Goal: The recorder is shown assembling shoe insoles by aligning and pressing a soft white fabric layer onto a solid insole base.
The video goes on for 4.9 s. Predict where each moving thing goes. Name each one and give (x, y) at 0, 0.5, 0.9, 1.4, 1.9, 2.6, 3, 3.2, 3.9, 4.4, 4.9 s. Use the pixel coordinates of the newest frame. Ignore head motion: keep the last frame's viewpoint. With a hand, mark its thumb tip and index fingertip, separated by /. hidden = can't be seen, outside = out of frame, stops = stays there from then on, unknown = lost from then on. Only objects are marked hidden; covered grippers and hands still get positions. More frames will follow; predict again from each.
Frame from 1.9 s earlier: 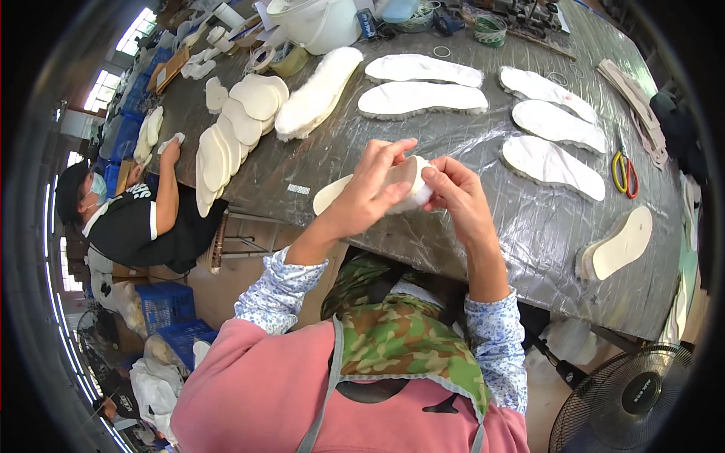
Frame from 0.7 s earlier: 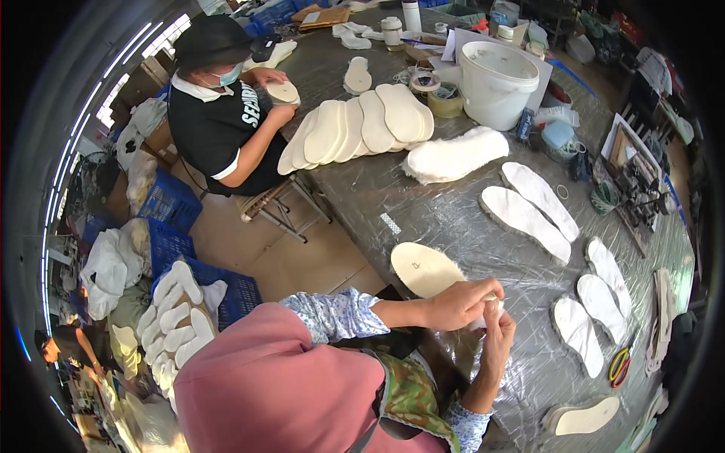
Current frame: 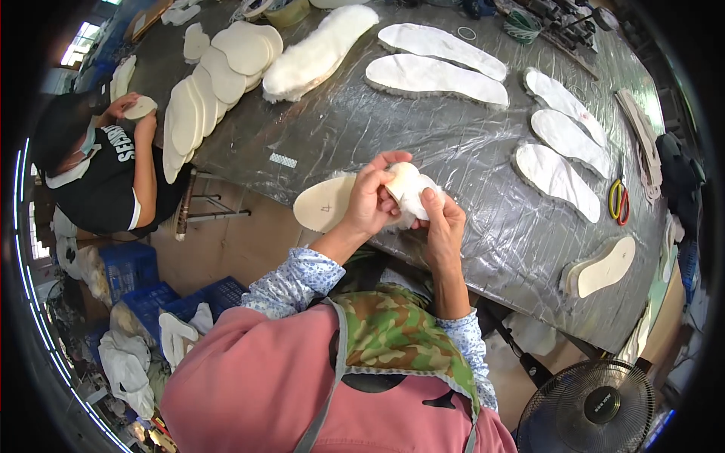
beige insole with white fleece lining: (368, 199) (410, 171) (433, 174) (434, 165) (409, 187) (410, 207) (415, 206) (411, 207) (403, 207) (414, 207) (416, 209)
left hand: (391, 176)/(409, 162) (301, 151)/(336, 121) (404, 192)/(387, 141) (400, 163)/(383, 131) (390, 204)/(431, 178) (382, 232)/(388, 178) (379, 227)/(384, 175) (384, 225)/(388, 174) (417, 246)/(453, 204) (416, 245)/(452, 208) (421, 247)/(452, 223)
right hand: (428, 189)/(412, 193) (446, 224)/(464, 217) (468, 219)/(491, 208) (458, 151)/(468, 136) (470, 206)/(478, 191) (479, 221)/(484, 218) (486, 234)/(487, 231) (456, 247)/(467, 234) (445, 247)/(459, 222) (457, 242)/(477, 217) (457, 237)/(473, 225)

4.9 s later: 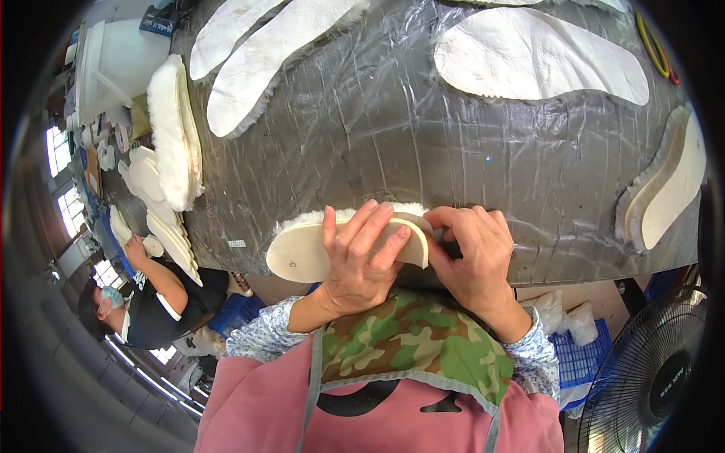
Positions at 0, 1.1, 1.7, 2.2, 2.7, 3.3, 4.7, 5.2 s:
beige insole with white fleece lining: (348, 241) (356, 237) (352, 235) (355, 235) (353, 233) (352, 233) (347, 236) (330, 242)
left hand: (394, 258)/(403, 229) (401, 253)/(417, 229) (398, 259)/(403, 232) (396, 254)/(416, 243) (395, 251)/(413, 232) (396, 250)/(416, 237) unknown
right hand: (426, 234)/(434, 217) (442, 250)/(439, 198) (439, 242)/(442, 206) (444, 229)/(448, 196) (434, 222)/(436, 190) (433, 218)/(437, 190) (385, 272)/(381, 198) (394, 239)/(391, 202)

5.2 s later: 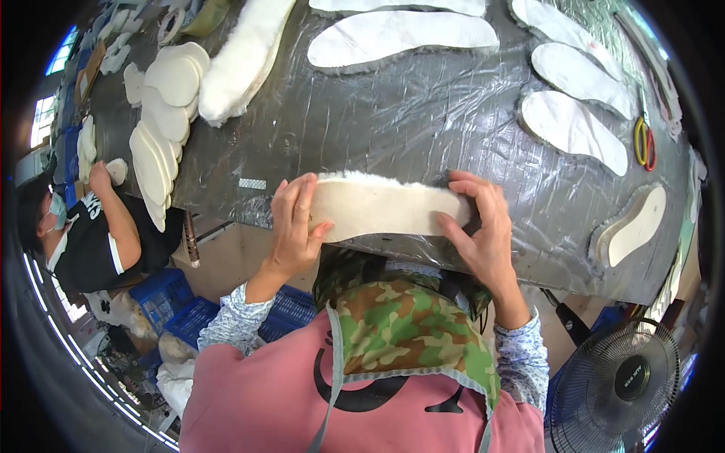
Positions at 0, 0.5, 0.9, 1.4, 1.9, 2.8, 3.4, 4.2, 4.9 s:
beige insole with white fleece lining: (379, 207) (367, 211) (372, 219) (368, 225) (371, 228) (375, 235) (411, 220) (401, 200) (447, 189)
left hand: (330, 222)/(312, 178) (301, 224)/(313, 205) (365, 233)/(381, 226) (362, 234)/(372, 228) (376, 197)/(382, 208) (390, 211)/(394, 224) (410, 231)/(426, 202) (325, 165)/(340, 148) (373, 139)/(392, 100)
right hand: (442, 219)/(454, 187) (429, 241)/(427, 221) (426, 251)/(423, 241) (411, 254)/(420, 250) (448, 275)/(445, 192) (429, 251)/(430, 240) (457, 226)/(459, 211) (418, 244)/(418, 183) (469, 196)/(467, 182)

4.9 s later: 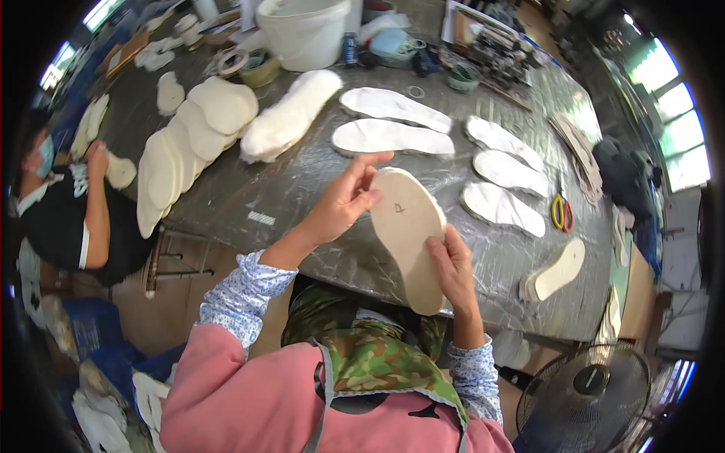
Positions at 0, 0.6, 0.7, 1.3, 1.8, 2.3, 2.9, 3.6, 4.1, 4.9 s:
beige insole with white fleece lining: (412, 236) (565, 263) (566, 270) (563, 261) stops
white fleece insole layer: (393, 138) (393, 138) (393, 138) (391, 138) (383, 211) (381, 232) (391, 231) stops
beige insole base marked 4: hidden hidden hidden hidden hidden hidden hidden (145, 190) (114, 156) (395, 190)
left hand: (376, 192)/(390, 172) (395, 214)/(410, 195) (378, 207)/(392, 188) (336, 149)/(336, 131) (321, 196)/(318, 189) (289, 198)/(298, 194) (249, 192)/(254, 188) (172, 196)/(158, 184) (122, 153)/(122, 146) (323, 207)/(334, 199)
right hand: (427, 239)/(425, 231) (575, 267)/(578, 260) (579, 272)/(583, 271) (460, 161)/(459, 153) (456, 224)/(460, 224) (452, 250)/(452, 251) (461, 256)/(459, 247) (471, 256)/(472, 246) (465, 257)/(465, 249) (445, 216)/(465, 177)

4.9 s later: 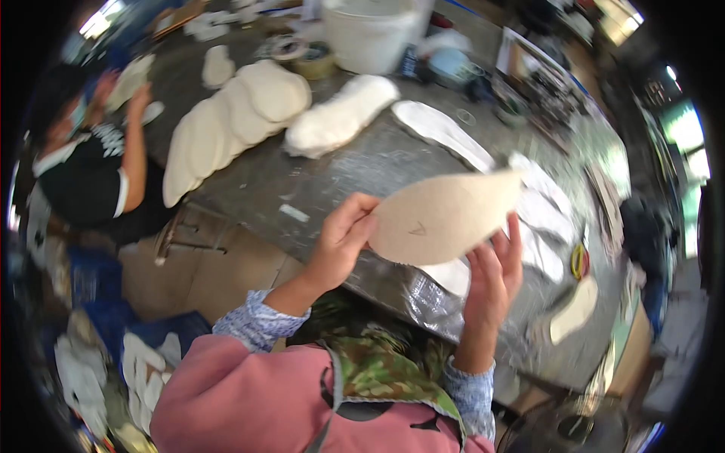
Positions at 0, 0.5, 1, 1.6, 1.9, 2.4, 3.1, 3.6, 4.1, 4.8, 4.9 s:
beige insole base marked 4: (445, 215) (486, 245) (483, 325) (426, 282) (417, 262) (412, 260) (410, 265) (408, 265) (412, 264) stops
left hand: (373, 217)/(384, 211) (409, 283)/(415, 275) (382, 302)/(396, 302) (353, 255)/(360, 243) (355, 225)/(363, 218) (351, 229)/(357, 212) (328, 218)/(333, 200) (324, 217)/(329, 201) (331, 217)/(333, 200) stops
right hand: (487, 250)/(509, 216) (492, 261)/(501, 234) (503, 328)/(501, 321) (494, 323)/(502, 307) (480, 305)/(482, 296) (473, 303)/(477, 296) (462, 301)/(470, 299) (461, 299)/(469, 297) (463, 298)/(470, 297) (460, 310)/(469, 299) (460, 309)/(472, 299)

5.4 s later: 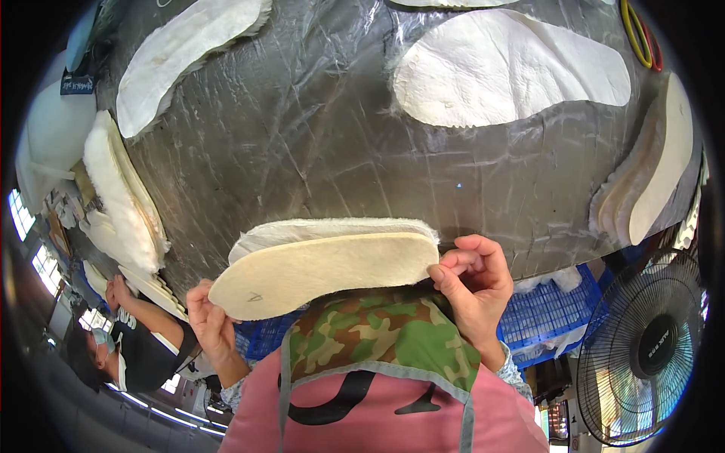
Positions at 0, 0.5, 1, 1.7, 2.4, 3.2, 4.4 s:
beige insole base marked 4: (324, 268) (324, 263) (321, 263) (313, 255) (321, 247) (293, 255) (288, 265)
left hand: (215, 304)/(207, 285) (216, 303)/(210, 283) (221, 301)/(217, 280) (229, 286)/(221, 257) (247, 276)/(234, 246) (251, 275)/(244, 256) (244, 264)/(229, 252)
right hand: (432, 269)/(456, 241) (433, 264)/(455, 238) (435, 264)/(457, 239) (443, 255)/(465, 235) (456, 248)/(476, 231) (353, 284)/(331, 270) (317, 272)/(280, 256)

